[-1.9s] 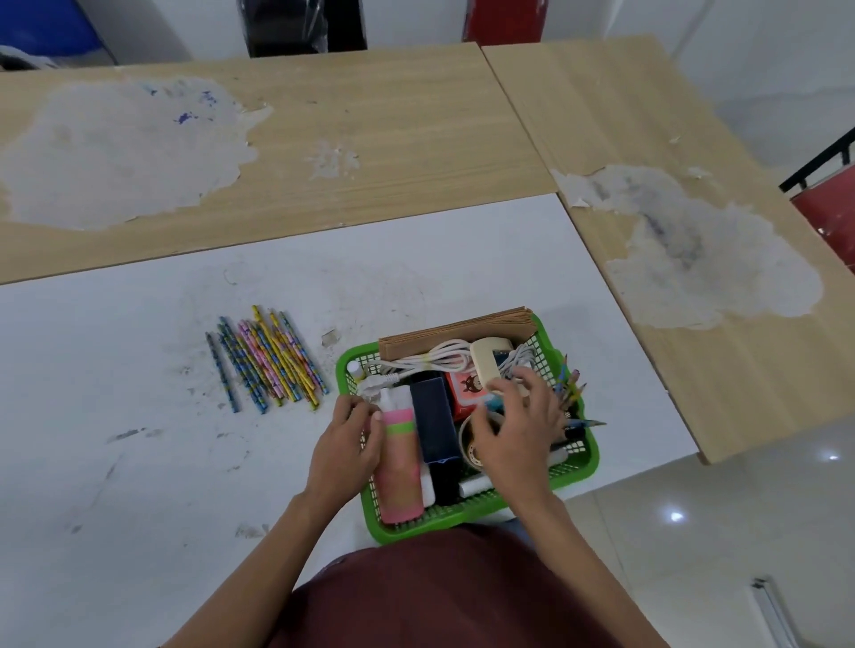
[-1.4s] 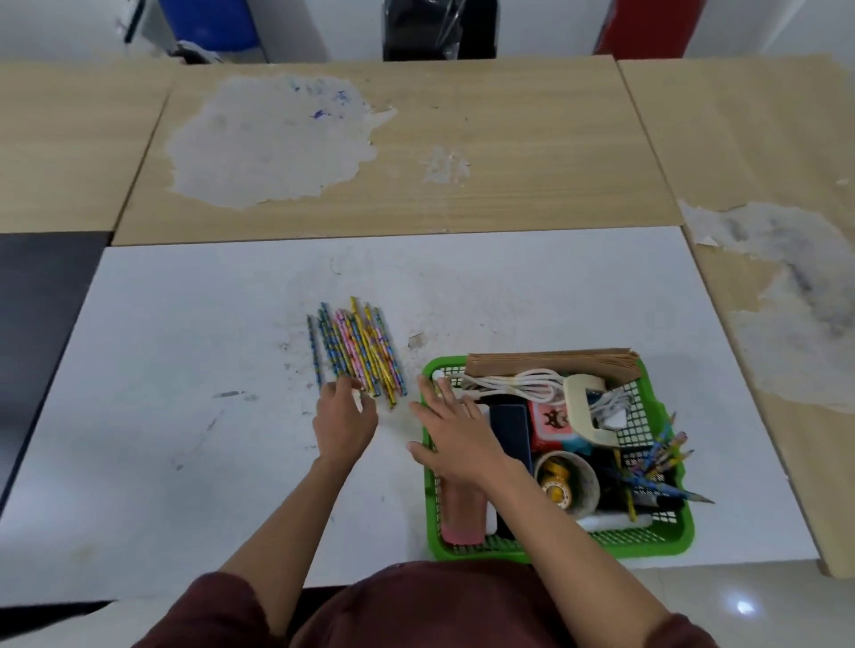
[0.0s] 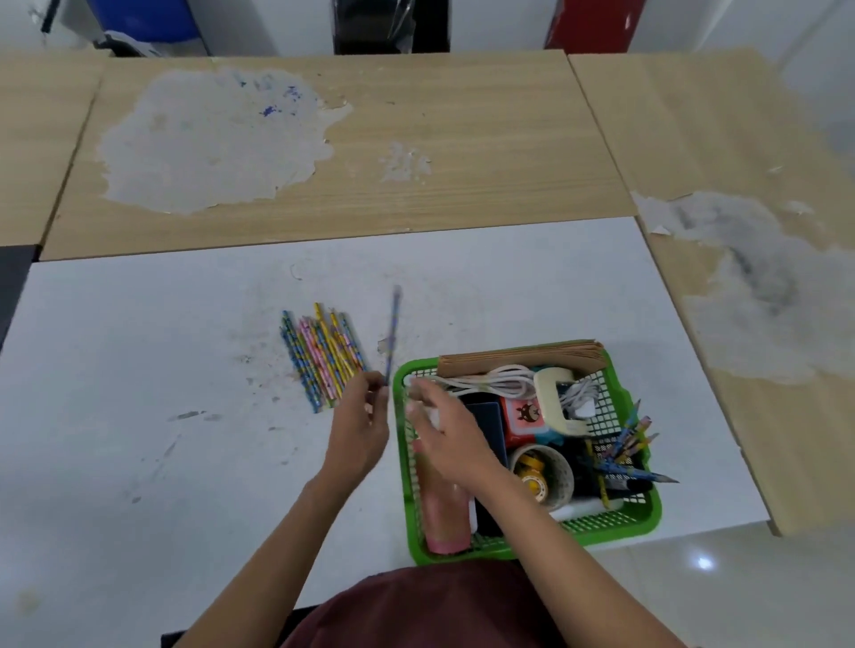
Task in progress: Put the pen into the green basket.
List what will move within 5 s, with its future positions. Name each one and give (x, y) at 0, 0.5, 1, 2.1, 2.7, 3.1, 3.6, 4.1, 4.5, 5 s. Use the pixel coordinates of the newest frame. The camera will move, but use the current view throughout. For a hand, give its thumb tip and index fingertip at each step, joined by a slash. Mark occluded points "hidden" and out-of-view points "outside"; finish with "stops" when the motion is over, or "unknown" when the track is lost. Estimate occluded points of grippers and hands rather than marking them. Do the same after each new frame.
blue patterned pencil: (393, 334) (674, 464) (653, 456) hidden hidden hidden hidden hidden hidden hidden
blue patterned pencil: (299, 371) (299, 371) (299, 371) (299, 371) (299, 371) (302, 354) (512, 414) (668, 460) (641, 461) hidden
left hand: (384, 387)/(386, 387) (523, 484)/(515, 440) (518, 495)/(506, 453) (334, 411)/(330, 398) (310, 395)/(308, 400) (327, 384)/(326, 389) (474, 423)/(479, 412) (491, 465)/(473, 420) (492, 465)/(475, 418) (425, 420)/(429, 405)
right hand: (406, 403)/(406, 376) (659, 456)/(653, 458) (634, 444)/(660, 430) (382, 460)/(390, 385) (381, 464)/(390, 386) (382, 461)/(390, 386) (509, 396)/(500, 421) (642, 443)/(640, 448) (631, 440)/(654, 437) (443, 435)/(438, 415)

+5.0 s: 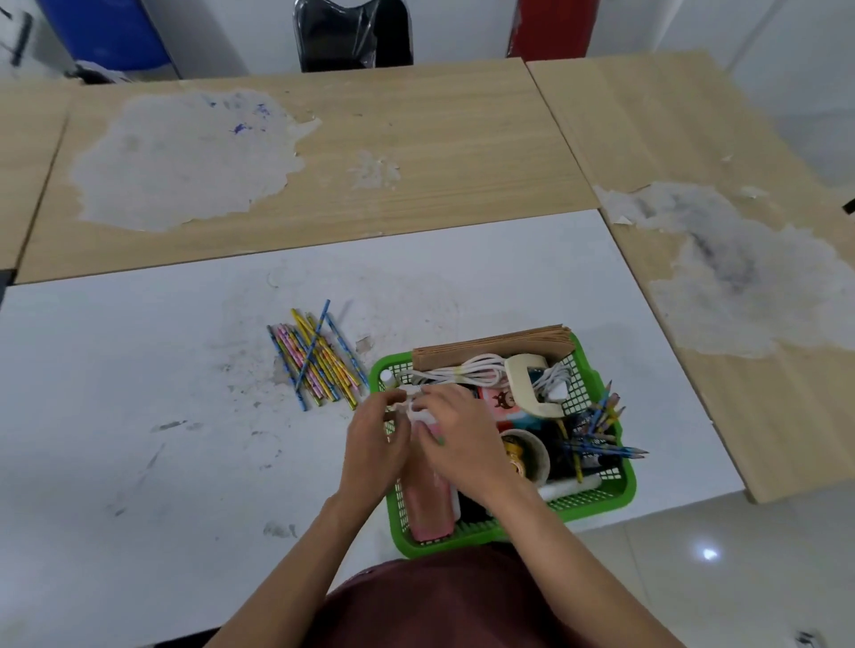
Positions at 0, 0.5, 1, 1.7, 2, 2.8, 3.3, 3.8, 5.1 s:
blue patterned pencil: (313, 345) (313, 345) (319, 331) (441, 357) (570, 394) (613, 423) hidden hidden hidden
left hand: (402, 410)/(405, 395) (313, 367)/(314, 367) (302, 374)/(301, 372) (415, 396)/(416, 406) (419, 404)/(414, 412) (412, 416)/(409, 435) (410, 412)/(412, 419) (332, 416)/(329, 407) (309, 422)/(301, 427)
right hand: (419, 423)/(413, 404) (367, 431)/(363, 373) (368, 431)/(369, 383) (438, 393)/(423, 364) (549, 367)/(538, 369) (597, 402)/(609, 411) (498, 400)/(502, 384) (362, 432)/(363, 391) (377, 441)/(367, 425)

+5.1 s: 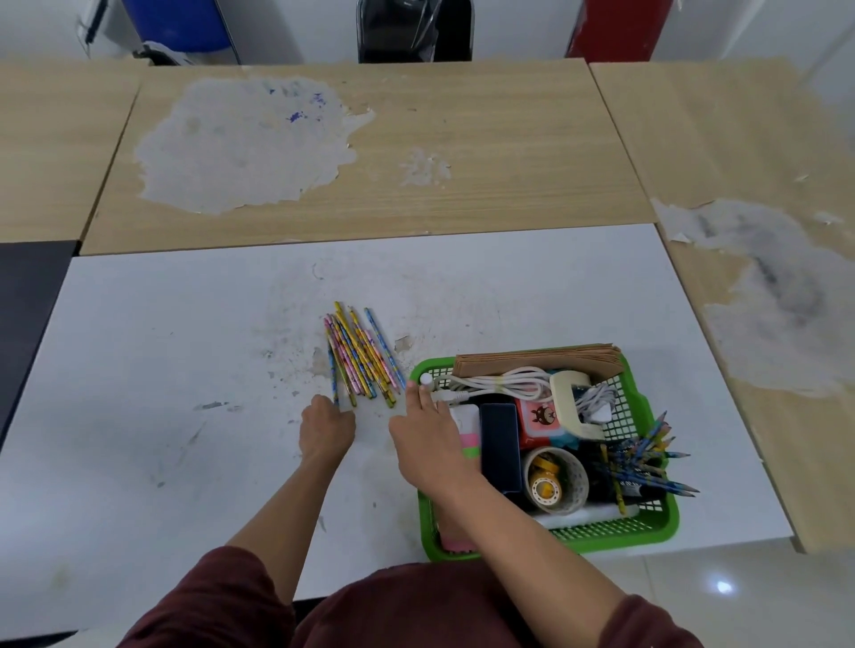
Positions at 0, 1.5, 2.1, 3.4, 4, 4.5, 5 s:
blue patterned pencil: (334, 377) (740, 457) (684, 464) hidden hidden hidden hidden
yellow-green pencil: (343, 373) (343, 373) (343, 373) (343, 373) (324, 365) (387, 348) (666, 451)
left hand: (344, 417)/(335, 421) (530, 458)/(528, 455) (527, 448)/(526, 448) (441, 397)/(447, 401) (343, 395)/(332, 405) (386, 398)/(392, 396) (512, 463)/(511, 451)
right hand: (413, 445)/(404, 427) (723, 447)/(716, 446) (655, 440)/(677, 425) (472, 422)/(462, 402) (404, 446)/(403, 402) (404, 414)/(411, 392) (639, 440)/(623, 451)

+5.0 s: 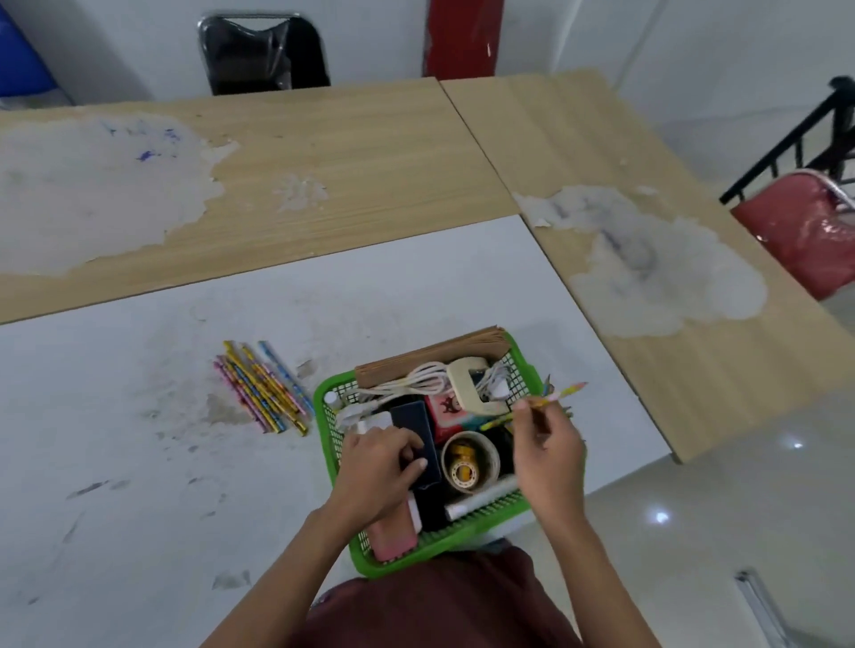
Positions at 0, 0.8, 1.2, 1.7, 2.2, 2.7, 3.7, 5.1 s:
pink patterned pencil: (240, 397) (240, 397) (240, 397) (240, 397) (239, 396) (227, 403) (553, 426) hidden
left hand: (425, 455)/(423, 445) (403, 449)/(405, 449) (298, 443)/(302, 435) (261, 420)/(253, 434) (261, 430)/(252, 444) (256, 436)/(263, 441) (397, 452)/(398, 445) (258, 416)/(250, 433)
right hand: (520, 402)/(510, 416) (508, 413)/(510, 397) (356, 440)/(345, 418) (325, 459)/(312, 415) (321, 463)/(312, 416) (320, 463)/(313, 421) (538, 423)/(541, 428) (344, 462)/(324, 450)

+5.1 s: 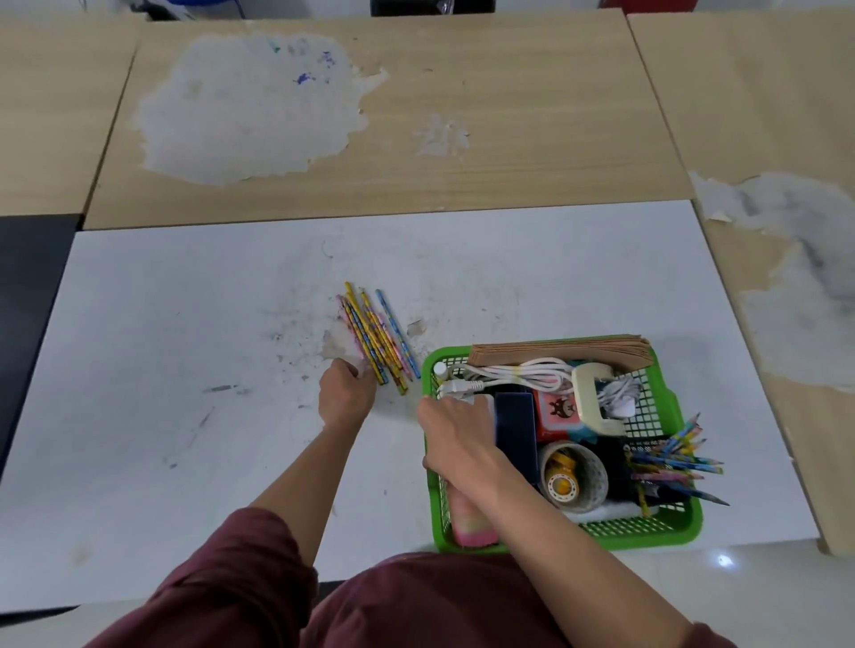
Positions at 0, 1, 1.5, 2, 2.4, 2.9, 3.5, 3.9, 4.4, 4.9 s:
pink patterned pencil: (355, 337) (537, 440) (749, 489) (686, 474) hidden hidden hidden hidden hidden hidden
yellow patterned pencil: hidden hidden hidden hidden hidden (363, 340) (363, 340) (369, 337) (508, 393) (718, 503)
left hand: (365, 364)/(356, 379) (503, 484)/(509, 490) (519, 469)/(519, 478) (510, 449)/(511, 460) (484, 424)/(488, 434) (373, 390)/(374, 396) (382, 370)/(369, 373) (380, 380)/(380, 383) (455, 423)/(471, 412) (520, 492)/(527, 443)
right hand: (443, 440)/(428, 424) (540, 443)/(537, 404) (730, 485)/(698, 467) (679, 479)/(713, 461) (547, 426)/(541, 407) (417, 458)/(423, 367) (420, 459)/(423, 367) (421, 459)/(423, 368) (479, 380)/(475, 389) (698, 472)/(681, 486)

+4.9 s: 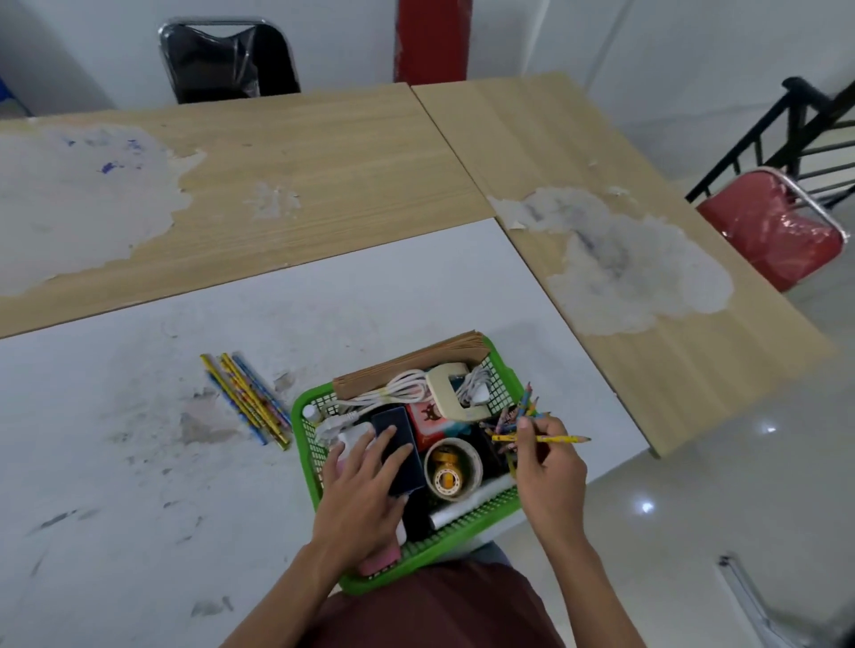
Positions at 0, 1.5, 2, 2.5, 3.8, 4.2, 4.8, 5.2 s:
blue patterned pencil: (236, 409) (236, 409) (236, 409) (229, 405) (530, 398) (518, 405) (513, 414) hidden
left hand: (410, 500)/(405, 452) (295, 455)/(289, 460) (251, 421)/(235, 440) (250, 444)/(238, 455) (389, 464)/(399, 464) (392, 474)/(399, 477) (390, 474)/(395, 476) (379, 475)/(389, 473)
right hand: (523, 421)/(516, 437) (282, 446)/(283, 395) (284, 446)/(289, 405) (283, 446)/(290, 407) (521, 390)/(520, 392) (508, 396)/(509, 403) (486, 414)/(501, 400) (491, 411)/(495, 409)

